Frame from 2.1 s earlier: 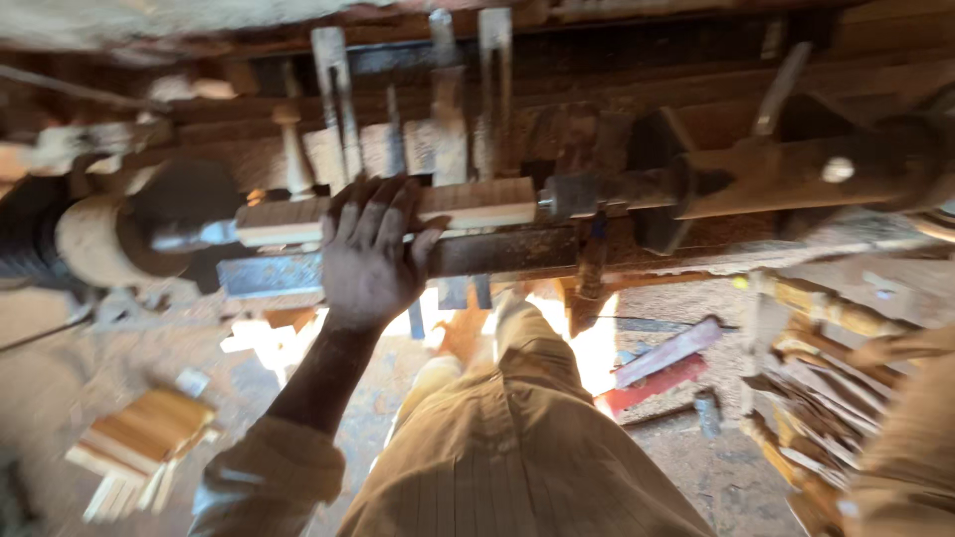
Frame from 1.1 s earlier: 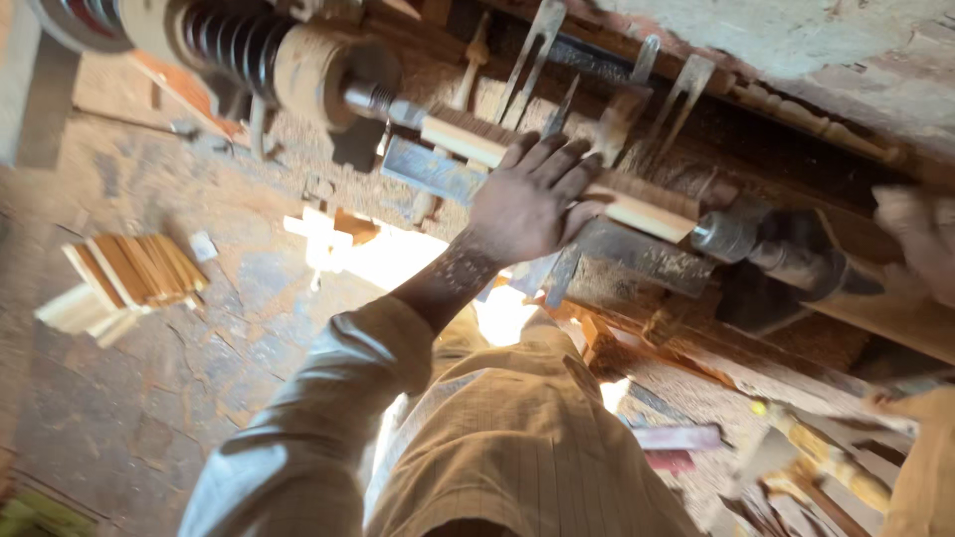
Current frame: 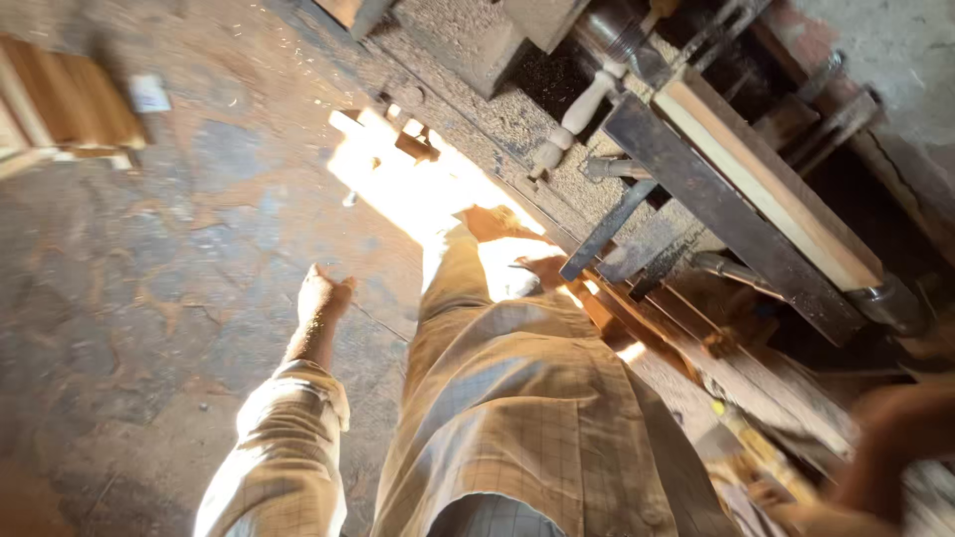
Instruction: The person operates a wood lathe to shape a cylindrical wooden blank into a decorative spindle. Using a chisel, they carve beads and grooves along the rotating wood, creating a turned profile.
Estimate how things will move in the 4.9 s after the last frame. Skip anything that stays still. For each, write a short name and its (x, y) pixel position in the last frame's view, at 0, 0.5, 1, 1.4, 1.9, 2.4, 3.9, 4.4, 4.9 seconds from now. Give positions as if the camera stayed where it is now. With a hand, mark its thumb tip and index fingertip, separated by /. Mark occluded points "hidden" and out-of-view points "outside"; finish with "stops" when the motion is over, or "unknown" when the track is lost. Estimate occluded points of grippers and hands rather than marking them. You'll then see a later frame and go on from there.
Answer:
long metal turning chisel: (615, 224) (606, 250) (627, 279) (573, 373) (563, 343) (569, 336) (608, 338) (604, 353) (618, 364)
left hand: (360, 269)/(307, 250) (389, 172)/(369, 196) (423, 195)/(397, 181) (509, 253)/(523, 227) (614, 261)/(658, 265) (634, 234)/(680, 226) (647, 217)/(680, 215) (661, 247)/(708, 247) (691, 258)/(737, 273)
right hand: (865, 361)/(914, 356) (568, 237)/(584, 243) (602, 286)/(597, 297) (536, 479)/(533, 469) (497, 434)/(527, 401) (487, 422)/(548, 406) (558, 439)/(608, 411) (528, 427)/(583, 420) (534, 415)/(587, 419)

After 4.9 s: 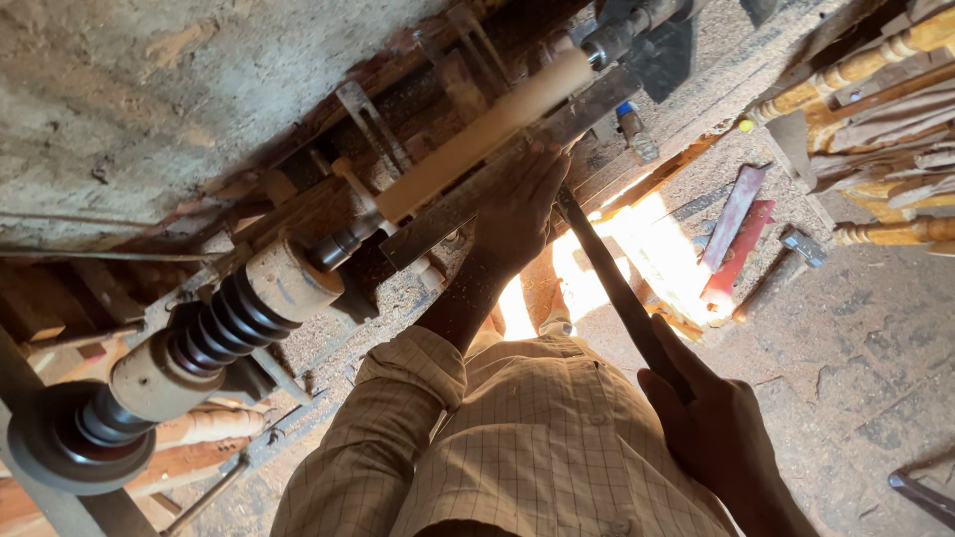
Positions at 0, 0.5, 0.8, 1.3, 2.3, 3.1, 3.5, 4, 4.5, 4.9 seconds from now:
long metal turning chisel: (615, 283) (629, 271) (629, 262) (636, 257) (654, 238) (629, 249) (656, 240) (653, 245) (635, 262) (621, 275)
left hand: (541, 191)/(561, 159) (569, 166)/(588, 139) (579, 153)/(598, 125) (598, 127)/(616, 104) (592, 151)/(610, 123) (614, 129)/(619, 116) (598, 153)/(610, 136) (573, 187)/(586, 152) (549, 191)/(561, 169) (545, 208)/(543, 184)
right hand: (639, 375)/(664, 322) (640, 360)/(670, 309) (638, 354)/(665, 301) (631, 335)/(664, 283) (683, 335)/(698, 282) (624, 342)/(661, 293) (696, 345)/(713, 287) (712, 343)/(722, 279) (701, 361)/(710, 302) (697, 378)/(698, 316)

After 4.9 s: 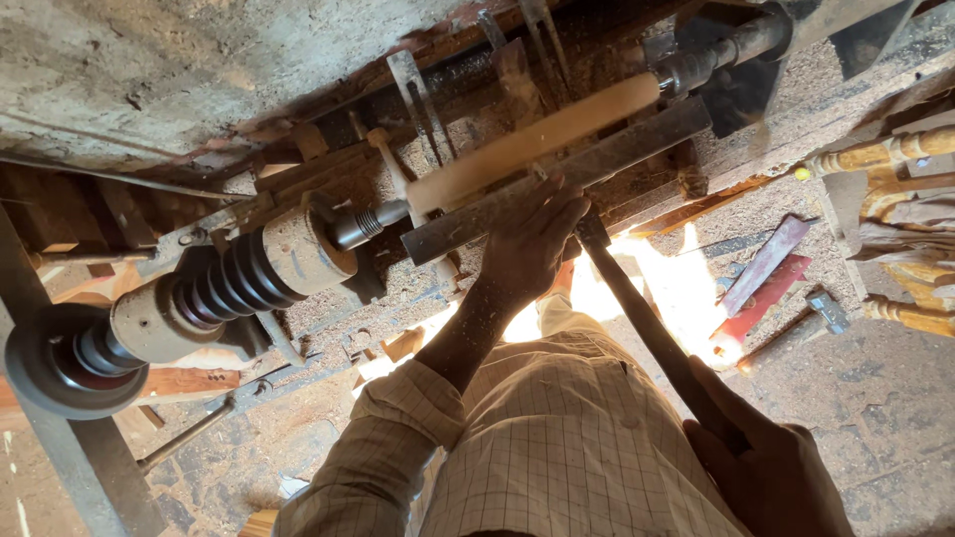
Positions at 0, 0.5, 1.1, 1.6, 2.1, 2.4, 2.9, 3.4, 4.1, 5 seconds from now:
long metal turning chisel: (639, 310) (619, 317) (603, 317) (594, 307) (612, 280) (609, 255) (623, 296) (611, 322) (607, 287) (626, 321)
left hand: (577, 228)/(581, 204) (540, 230)/(557, 215) (512, 237)/(529, 225) (493, 239)/(506, 225) (475, 238)/(491, 214) (471, 235)/(475, 208) (531, 226)/(541, 209) (543, 232)/(551, 221) (468, 236)/(486, 212) (555, 228)/(571, 202)
right hand: (691, 433)/(707, 370) (675, 433)/(688, 361) (673, 431)/(679, 355) (677, 409)/(672, 333) (703, 344)/(672, 278) (707, 302)/(676, 250) (699, 396)/(712, 336) (653, 448)/(678, 379) (701, 368)/(686, 306) (662, 439)/(691, 373)

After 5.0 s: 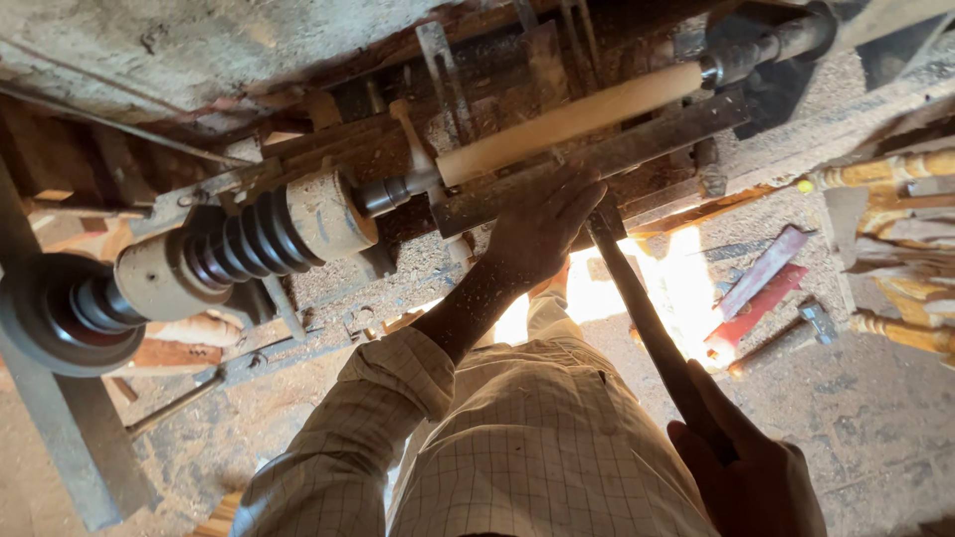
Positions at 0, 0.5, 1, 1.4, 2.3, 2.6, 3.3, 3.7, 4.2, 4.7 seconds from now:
long metal turning chisel: (642, 310) (666, 300) (691, 287) (699, 294) (637, 277) (681, 258) (741, 279) (690, 306) (640, 315) (630, 289)
left hand: (578, 213)/(597, 188) (623, 195)/(640, 171) (656, 174)/(679, 154) (640, 188)/(670, 169) (515, 214)/(529, 185) (571, 199)/(585, 167) (665, 168)/(697, 140) (647, 176)/(668, 162) (566, 208)/(583, 191) (520, 205)/(537, 192)
right hand: (672, 428)/(704, 365) (681, 414)/(718, 365) (692, 395)/(732, 348) (703, 405)/(747, 353) (715, 351)/(703, 289) (782, 348)/(775, 282) (782, 388)/(799, 335) (686, 402)/(728, 345) (663, 427)/(695, 355) (720, 393)/(720, 334)

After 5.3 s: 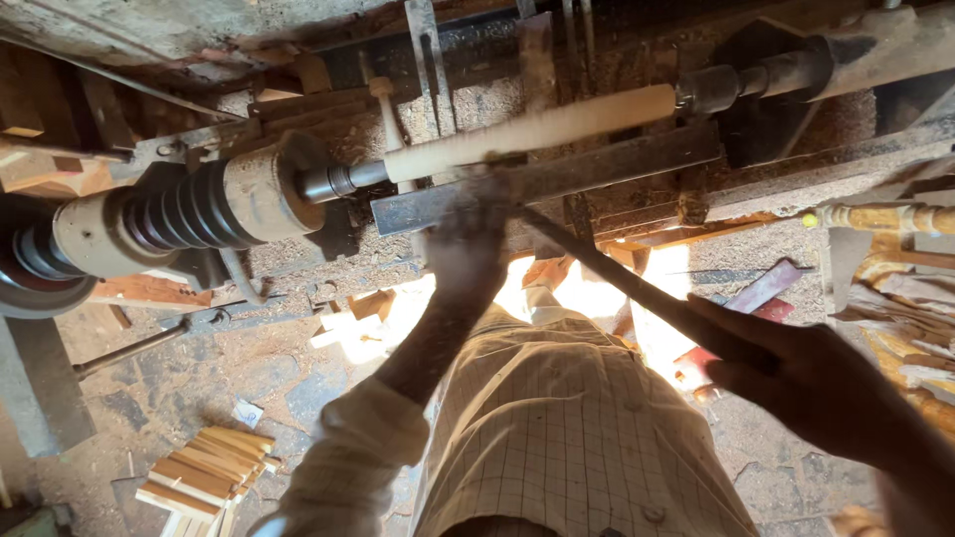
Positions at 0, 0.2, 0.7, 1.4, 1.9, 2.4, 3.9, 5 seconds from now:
long metal turning chisel: (634, 283) (691, 284) (739, 307) (636, 332) (614, 323) (712, 274) (589, 340) (755, 237)
left hand: (494, 213)/(503, 175) (564, 192)/(577, 172) (632, 186)/(655, 159) (635, 197)/(647, 190) (524, 220)/(536, 200) (563, 200)/(585, 167) (568, 217)/(586, 202) (603, 175)/(621, 143)
right hand: (697, 367)/(692, 300) (780, 386)/(776, 320) (793, 420)/(803, 345) (607, 446)/(667, 390) (662, 446)/(679, 371) (803, 368)/(798, 305) (569, 453)/(626, 393) (827, 321)/(814, 259)

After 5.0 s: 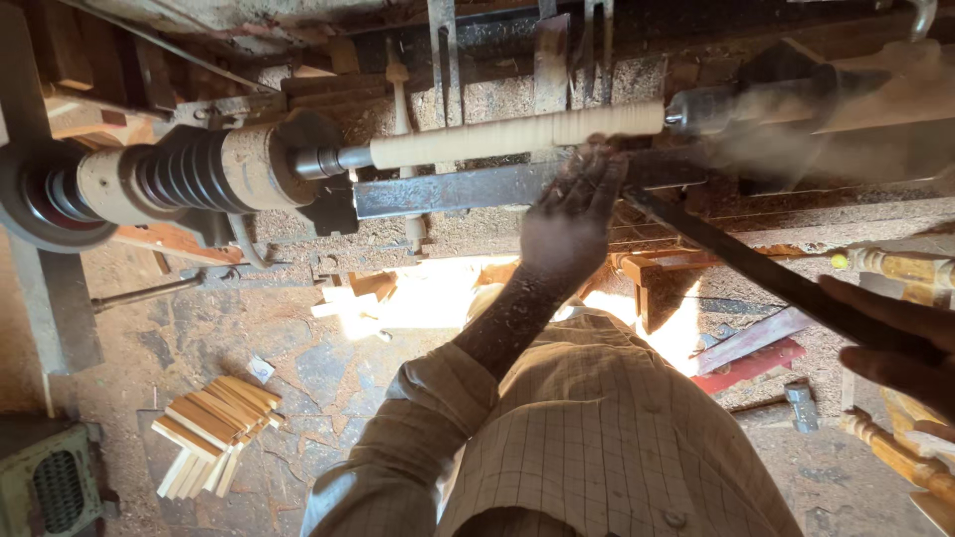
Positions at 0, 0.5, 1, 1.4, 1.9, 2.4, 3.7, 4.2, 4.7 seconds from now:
long metal turning chisel: (761, 268) (770, 318) (594, 337) (517, 336) (611, 372) (709, 345) (430, 342) (420, 336) (439, 347)
left hand: (602, 185)/(621, 154) (664, 188)/(699, 166) (580, 218)/(599, 200) (498, 214)/(510, 204) (456, 162)/(448, 106) (531, 96)/(530, 89) (443, 218)/(465, 201) stops
right hand: (822, 367)/(821, 300) (805, 434)/(843, 368) (565, 465)/(626, 412) (493, 458)/(552, 399) (629, 504)/(665, 438) (675, 516)/(720, 474) (385, 450)/(442, 406) (368, 453)/(428, 403) (399, 463)/(452, 413)

